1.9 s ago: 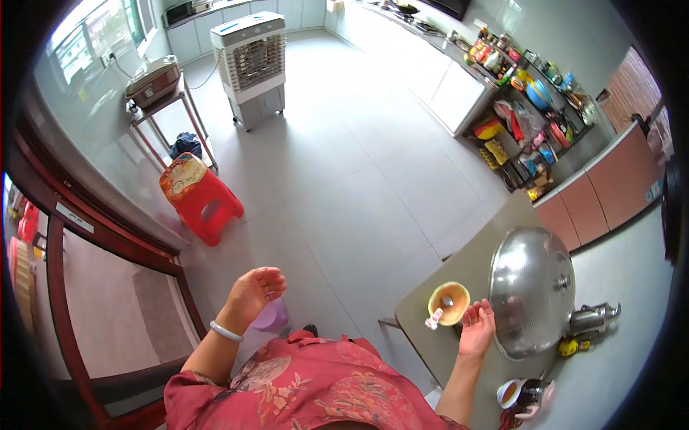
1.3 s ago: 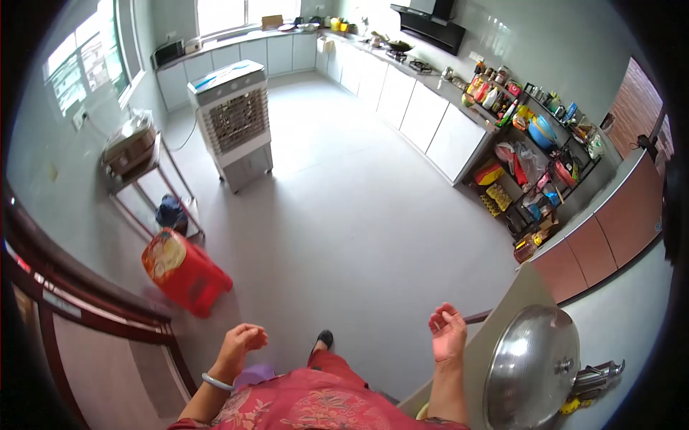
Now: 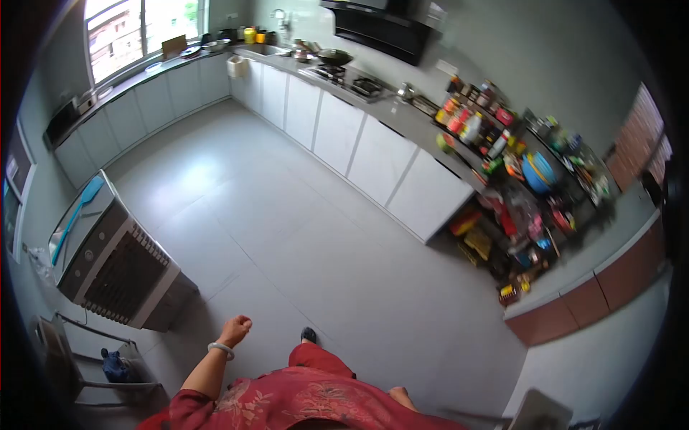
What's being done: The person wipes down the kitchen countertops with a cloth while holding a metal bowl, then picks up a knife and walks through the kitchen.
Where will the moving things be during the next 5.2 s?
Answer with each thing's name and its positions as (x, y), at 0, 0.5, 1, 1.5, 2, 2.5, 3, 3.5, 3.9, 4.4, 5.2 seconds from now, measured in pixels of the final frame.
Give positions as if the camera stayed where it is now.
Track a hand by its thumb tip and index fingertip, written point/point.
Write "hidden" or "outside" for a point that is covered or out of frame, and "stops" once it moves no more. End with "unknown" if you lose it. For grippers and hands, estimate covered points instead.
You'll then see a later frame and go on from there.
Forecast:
pink and white cloth: hidden (281, 54) (281, 54) (281, 54) (281, 54) (281, 54) (277, 55) (262, 58) (248, 55) (244, 54) (229, 46)
left hand: (250, 322)/(250, 323) (196, 298)/(199, 301) (216, 148)/(216, 153) (215, 141)/(215, 146) (213, 108)/(213, 111) (219, 86)/(218, 89) (222, 82)/(222, 85) (222, 81)/(222, 84) (212, 81)/(211, 84) (195, 77)/(195, 79) (209, 60)/(208, 63)
right hand: (387, 389)/(385, 392) (326, 203)/(326, 203) (319, 211)/(320, 213) (292, 99)/(292, 100) (267, 93)/(268, 95) (269, 57)/(269, 56) (277, 50)/(277, 49) (260, 56)/(261, 51) (246, 54)/(249, 49) (240, 53)/(243, 48) (230, 44)/(230, 43)

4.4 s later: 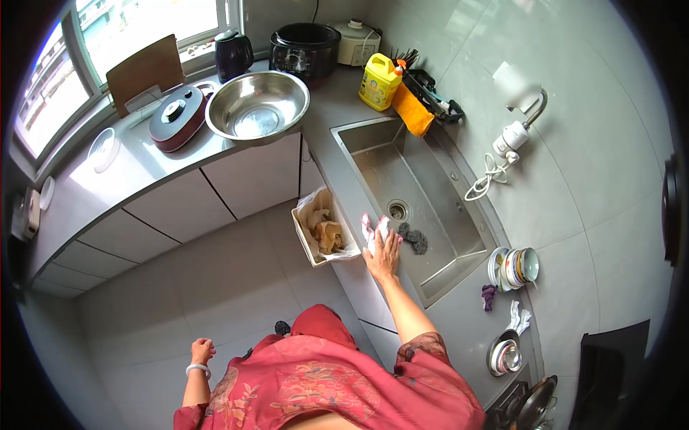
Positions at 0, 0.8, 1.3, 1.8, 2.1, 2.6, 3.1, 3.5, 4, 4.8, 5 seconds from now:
pink and white cloth: (376, 230) (322, 107) (430, 139) (456, 166) (459, 204) (460, 200) (375, 139) (332, 142) (319, 129) stops
large steel bowl: (257, 106) (257, 106) (257, 106) (257, 106) (257, 106) (257, 106) (257, 106) (257, 106) (249, 104) (237, 86) (237, 86)
black and red cooker lid: (179, 117) (179, 117) (179, 117) (179, 117) (179, 117) (179, 117) (179, 117) (179, 117) (179, 117) (171, 113) (152, 100)
left hand: (210, 341)/(212, 342) (242, 308)/(242, 311) (240, 304)/(239, 308) (264, 251)/(262, 253) (251, 259)/(248, 261) (276, 239)/(273, 241) (243, 272)/(241, 276) (219, 262)/(218, 265) (147, 257)/(149, 260) (180, 294)/(183, 297) (175, 274)/(178, 277)
right hand: (366, 250)/(379, 228) (328, 112)/(326, 103) (432, 140)/(438, 134) (458, 181)/(462, 171) (468, 212)/(469, 203) (463, 208)/(466, 201) (385, 141)/(383, 133) (346, 158)/(341, 145) (273, 88)/(272, 77) (155, 112)/(157, 101) (144, 89)/(145, 82)

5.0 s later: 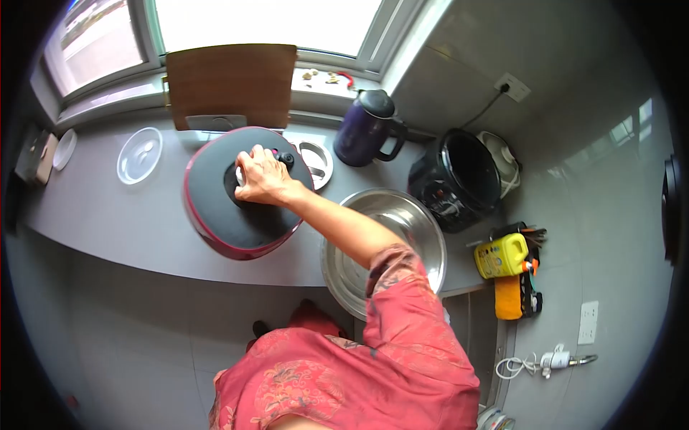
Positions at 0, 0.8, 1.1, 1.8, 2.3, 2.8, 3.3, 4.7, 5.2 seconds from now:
pink and white cloth: (436, 322) (436, 322) (436, 322) (436, 322) (438, 318) (466, 237) (383, 230) (201, 203) (229, 226)
large steel bowl: (384, 253) (384, 253) (384, 253) (393, 253) (345, 223) (226, 226) (146, 256) (106, 299) (106, 308)
black and red cooker lid: (248, 191) (466, 160) (471, 166) (466, 154) stops
left hand: (226, 368)/(228, 368) (237, 339)/(238, 339) (241, 336)/(242, 337) (347, 278)/(345, 270) (264, 279)/(264, 279) (192, 313)/(191, 297) (140, 322)/(147, 310) (121, 343)/(127, 336) (124, 348)/(129, 341)
right hand: (243, 188)/(244, 165) (486, 156)/(477, 145) (493, 161)/(486, 152) (516, 207)/(520, 189) (438, 326)/(446, 313) (459, 241)/(468, 232) (391, 242)/(395, 228) (211, 218)/(202, 209) (240, 222)/(234, 215)

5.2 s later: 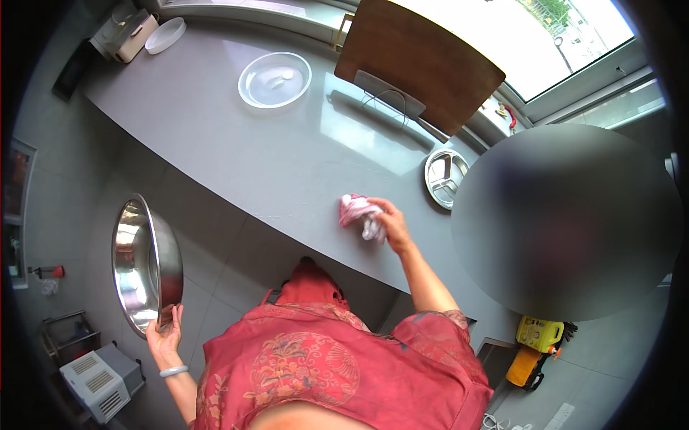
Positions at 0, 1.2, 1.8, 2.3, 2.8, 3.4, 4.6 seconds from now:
pink and white cloth: (361, 215) (454, 273) (400, 162) (240, 141) (163, 150) (285, 256) outside
large steel bowl: (146, 267) (147, 261) (140, 256) (126, 247) (115, 227) (108, 223) (409, 383)
left hand: (155, 313)/(166, 306) (151, 312)/(163, 308) (149, 298)/(158, 293) (139, 283)/(145, 276) (124, 265)/(131, 258) (108, 279)/(116, 271) (354, 411)/(358, 398)
right hand: (375, 215)/(368, 203) (440, 277)/(451, 266) (408, 167)/(416, 162) (253, 163)/(254, 145) (166, 168)/(158, 159) (296, 278)/(287, 266) outside/(361, 428)

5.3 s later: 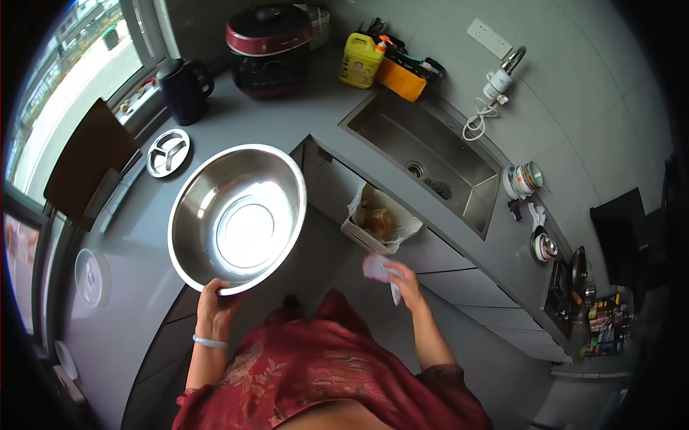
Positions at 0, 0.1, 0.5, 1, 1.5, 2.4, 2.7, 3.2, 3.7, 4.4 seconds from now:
pink and white cloth: (380, 272) (386, 229) (401, 172) (505, 238) (513, 197) (546, 265) (529, 230) (503, 134) (449, 84) (385, 68)
large steel bowl: (237, 219) (243, 213) (275, 189) (367, 150) (408, 146) (458, 134) (464, 128) (440, 120) (402, 129) (368, 173)
left hand: (227, 284)/(230, 272) (234, 279)/(236, 268) (272, 254)/(274, 247) (354, 200)/(351, 198) (404, 197)/(395, 191) (461, 164)/(457, 164) (474, 156)/(460, 161) (469, 164)/(449, 164) (459, 175)/(430, 178) (437, 210)/(409, 217)
right hand: (388, 277)/(385, 266) (393, 237)/(390, 226) (412, 192)/(408, 177) (500, 251)/(508, 242) (503, 206)/(511, 200) (539, 271)/(543, 267) (521, 244)/(525, 233) (500, 147)/(502, 139) (447, 94)/(448, 85) (390, 77)/(384, 73)

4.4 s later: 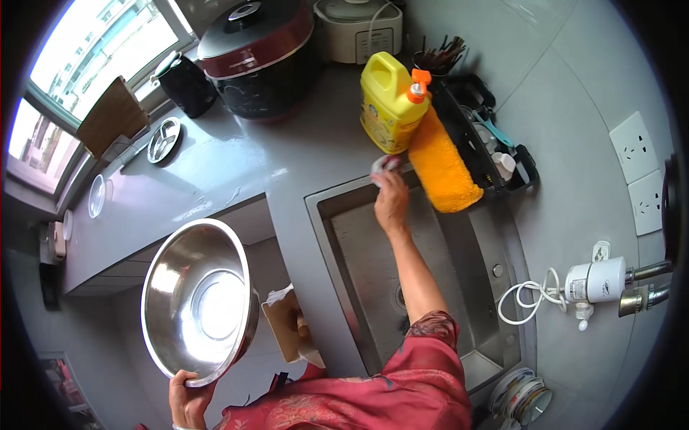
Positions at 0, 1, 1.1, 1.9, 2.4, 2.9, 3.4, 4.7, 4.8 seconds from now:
pink and white cloth: (384, 169) (278, 271) (288, 290) (224, 168) (134, 212) (189, 138) (146, 189) (118, 243) (110, 250)
large steel bowl: (199, 302) (153, 336) (149, 335) (110, 308) (104, 295) (106, 291) (104, 312) (105, 333) (110, 337)
left hand: (191, 375)/(199, 357) (161, 392)/(169, 376) (157, 387)/(165, 373) (118, 352)/(123, 342) (110, 335)/(113, 328) (109, 330)/(116, 324) (112, 347)/(117, 342) (115, 353)/(117, 348) (121, 356)/(123, 351)
right hand: (384, 186)/(375, 176) (302, 295)/(284, 286) (312, 319)/(295, 308) (220, 192)/(217, 175) (146, 210)/(135, 206) (191, 163)/(188, 145) (150, 191)/(148, 179) (125, 256)/(119, 245) (118, 263)/(111, 253)

